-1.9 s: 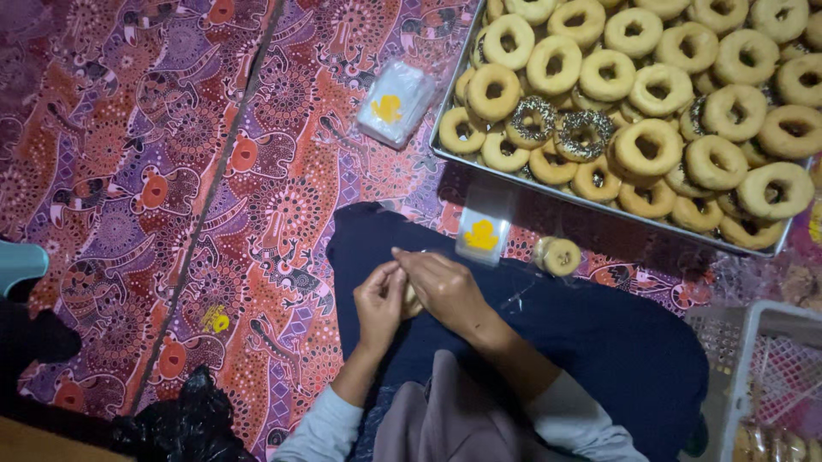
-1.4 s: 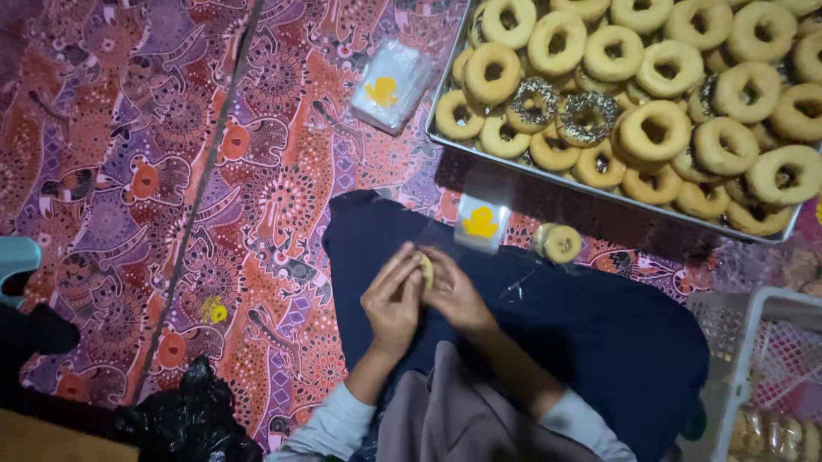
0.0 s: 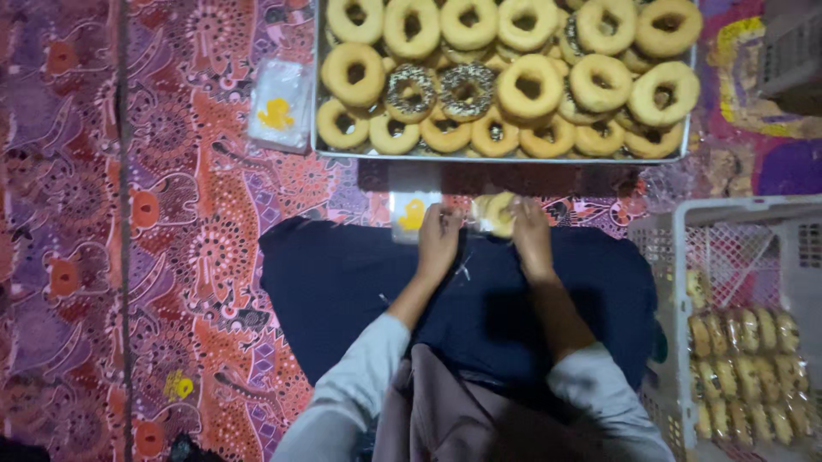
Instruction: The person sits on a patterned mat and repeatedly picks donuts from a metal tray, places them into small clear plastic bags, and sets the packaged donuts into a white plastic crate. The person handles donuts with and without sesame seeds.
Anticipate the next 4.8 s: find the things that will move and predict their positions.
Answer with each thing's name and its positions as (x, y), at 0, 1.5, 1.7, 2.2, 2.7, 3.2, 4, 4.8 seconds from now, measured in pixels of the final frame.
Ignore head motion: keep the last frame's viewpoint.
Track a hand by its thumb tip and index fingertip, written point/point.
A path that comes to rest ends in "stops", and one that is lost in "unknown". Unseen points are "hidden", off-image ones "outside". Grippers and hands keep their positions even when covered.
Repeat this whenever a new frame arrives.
bagged donut: (502, 213) (485, 268) (479, 272) (679, 294) hidden hidden hidden hidden
stack of bagged donuts: (489, 213) (494, 250) (503, 260) (663, 281) hidden hidden hidden hidden
left hand: (458, 211)/(452, 213) (475, 280)/(462, 231) (475, 276)/(472, 234) (608, 292)/(614, 255) (435, 241)/(424, 220) (469, 284)/(465, 246) (435, 266)/(430, 237) (428, 204)/(424, 202)
right hand: (511, 206)/(510, 199) (598, 205)/(620, 186) (514, 307)/(511, 294) (687, 304)/(682, 262) (753, 289)/(803, 282) (743, 232)/(742, 214) (556, 157)/(575, 135) (552, 189)/(568, 170)

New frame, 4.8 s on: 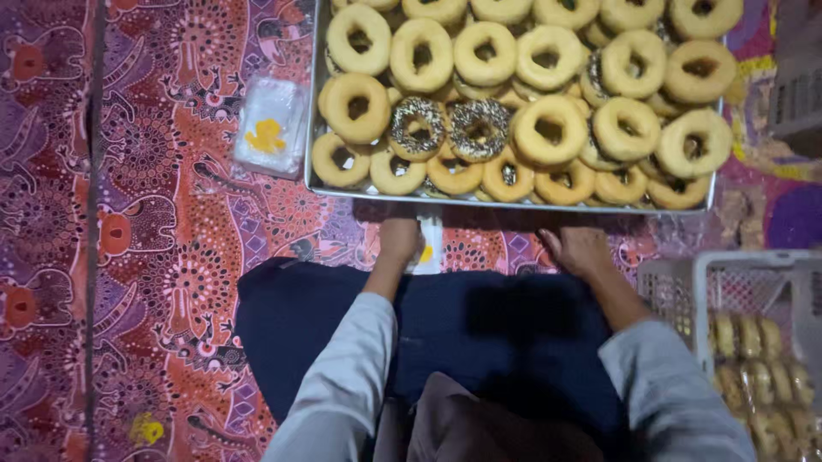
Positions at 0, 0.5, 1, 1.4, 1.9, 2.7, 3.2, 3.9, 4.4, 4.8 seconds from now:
sprinkled donut with plain underside: (550, 130) (550, 130) (550, 130) (550, 130) (554, 121) (418, 240) (346, 306) (312, 378) (312, 403) (327, 398)
clear bag with yellow logo: hidden (434, 245) (444, 297) (444, 299) (384, 236) (404, 279) (321, 348) (282, 403) (290, 423) (311, 413)
left hand: (418, 236)/(414, 233) (431, 244)/(436, 222) (419, 246)/(416, 237) (393, 258)/(365, 220) (344, 187)/(377, 183) (445, 300)/(422, 244) (393, 375)/(374, 348) (288, 356)/(280, 334) (290, 350)/(303, 342) (316, 363)/(321, 353)
right hand: (548, 230)/(565, 210) (447, 220)/(456, 224) (466, 293)/(461, 273) (450, 298)/(450, 272) (520, 149)/(603, 78) (438, 282)/(453, 240) (379, 326)/(367, 288) (325, 384)/(321, 331) (309, 380)/(307, 371) (327, 330)/(316, 304)

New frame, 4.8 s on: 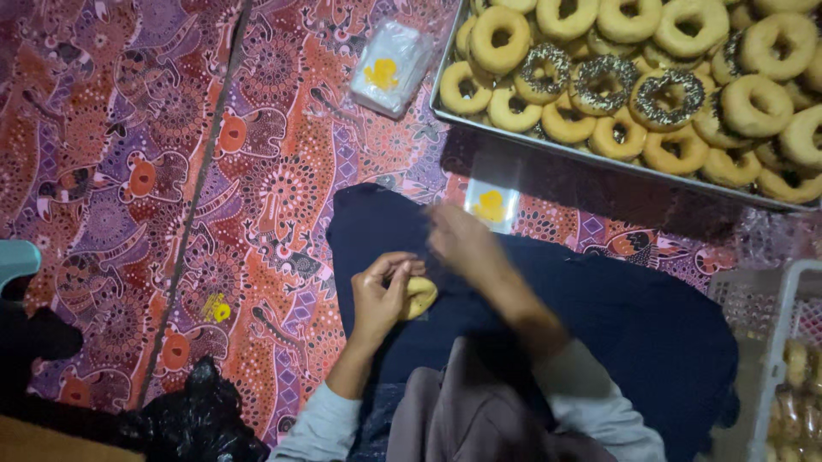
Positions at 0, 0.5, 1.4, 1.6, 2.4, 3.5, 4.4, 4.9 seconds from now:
sprinkled donut with plain underside: (415, 296) (398, 273) (404, 255) (458, 234) (563, 234) stops
clear bag with yellow logo: (415, 290) (398, 266) (403, 254) (455, 237) (564, 235) stops
clear bag with yellow logo: hidden hidden hidden hidden (500, 217) (498, 220) (527, 238) (545, 216)
left hand: (406, 268)/(412, 262) (367, 257)/(379, 242) (375, 254)/(375, 267) (438, 247)/(435, 247) (486, 205)/(484, 205) (489, 205)/(492, 190) (516, 227)/(521, 220) (548, 230)/(534, 185)
right hand: (433, 234)/(431, 207) (425, 275)/(415, 261) (430, 258)/(432, 257) (462, 242)/(477, 221) (535, 198)/(540, 201) (621, 167)/(603, 166) (553, 230)/(553, 216) (575, 214)/(577, 207)

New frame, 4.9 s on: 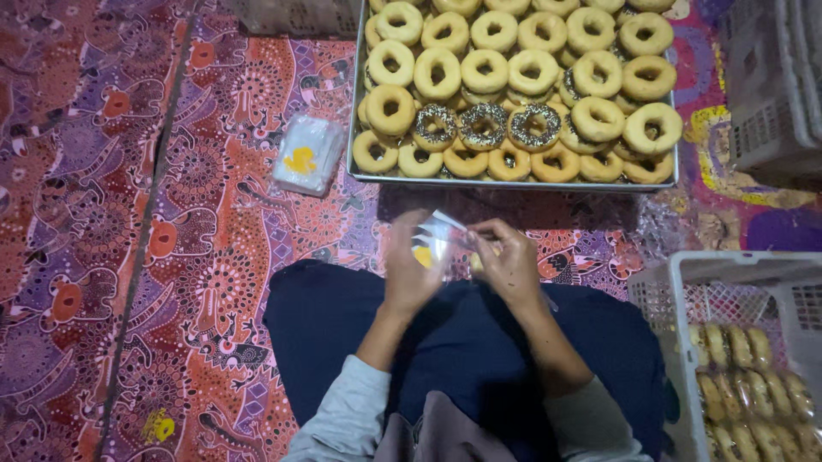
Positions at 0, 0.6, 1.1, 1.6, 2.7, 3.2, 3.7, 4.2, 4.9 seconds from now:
chocolate sprinkled donut: (434, 126) (434, 126) (434, 126) (434, 126) (404, 217) (356, 301) (328, 341) (324, 346) (330, 341)
clear bag with yellow logo: (446, 241) (451, 283) (429, 213) (389, 203) (392, 202) (361, 297) (334, 333) (332, 340) (335, 330)
left hand: (449, 251)/(425, 217) (437, 256)/(440, 249) (419, 229)/(418, 218) (369, 196)/(360, 179) (386, 200)/(419, 182) (335, 302)/(340, 291) (316, 313)/(320, 305) (300, 322)/(307, 312) (302, 323)/(310, 313)
right hand: (471, 234)/(472, 228) (465, 252)/(463, 244) (459, 251)/(449, 239) (404, 248)/(388, 222) (401, 227)/(406, 191) (367, 299)/(364, 286) (329, 330)/(309, 313) (357, 287)/(354, 266) (348, 275)/(336, 253)

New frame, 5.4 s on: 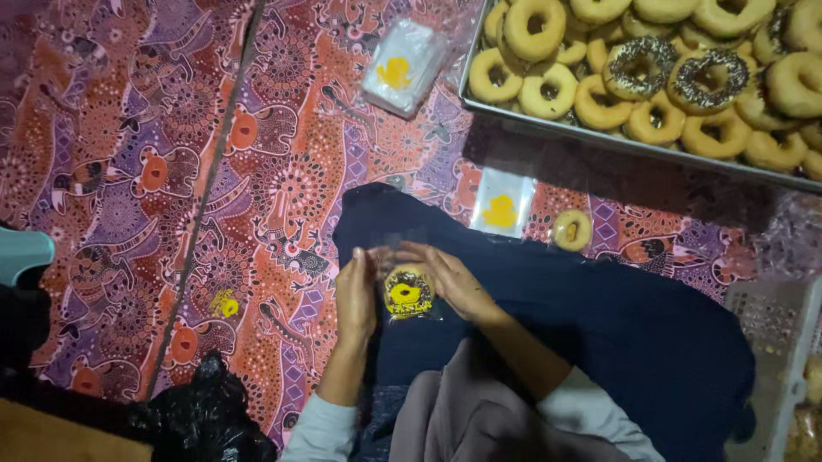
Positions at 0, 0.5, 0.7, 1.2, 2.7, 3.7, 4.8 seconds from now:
chocolate sprinkled donut: (407, 290) (413, 251) (480, 240) (577, 228) (588, 235) stops
chocolate sprinkled donut: (640, 67) (640, 67) (640, 67) (640, 67) (644, 84) (491, 195) (415, 276)
clear bag with yellow logo: (407, 286) (412, 250) (476, 240) (574, 229) (587, 235) stops
clear bag with yellow logo: hidden hidden hidden (506, 210) (502, 150) (486, 182) (412, 261)
left hand: (361, 249)/(383, 245) (388, 249)/(387, 257) (458, 244)/(457, 242) (490, 199)/(494, 189) (476, 126)/(476, 113) (519, 273)/(510, 211) (383, 248)/(391, 245)
right hand: (431, 250)/(404, 247) (435, 251)/(438, 251) (482, 239)/(499, 217) (581, 208)/(600, 191) (616, 108)/(691, 61) (506, 226)/(517, 176) (430, 256)/(430, 250)

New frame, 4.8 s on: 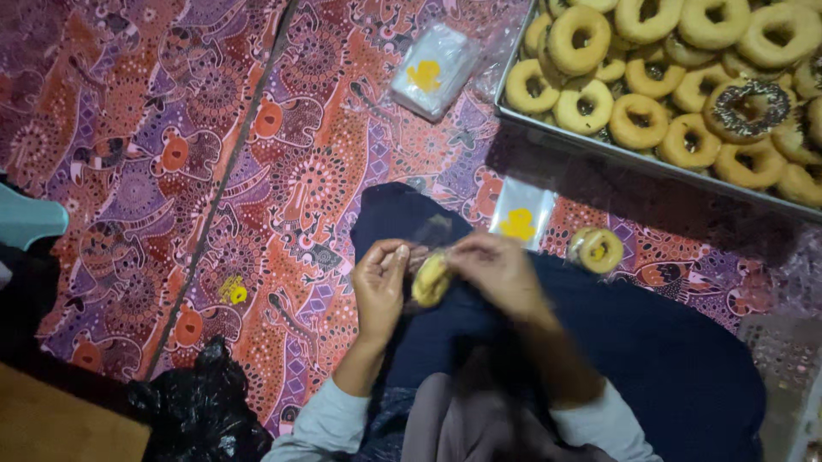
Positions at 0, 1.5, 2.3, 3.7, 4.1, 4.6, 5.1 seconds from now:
chocolate sprinkled donut: (432, 278) (425, 248) (442, 257) (539, 241) (595, 224) (705, 144) (660, 150)
clear bag with yellow logo: (432, 263) (425, 244) (441, 254) (544, 240) (591, 214) (527, 182) (666, 257)
left hand: (403, 248)/(411, 246) (413, 215)/(415, 205) (431, 230)/(435, 222) (507, 231)/(523, 225) (538, 195)/(548, 197) (493, 179)/(493, 174) (535, 205)/(526, 194)
right hand: (450, 259)/(450, 253) (421, 224)/(415, 202) (449, 224)/(447, 206) (568, 281)/(585, 227) (614, 258)/(638, 216) (700, 170)/(752, 139) (674, 249)/(656, 249)

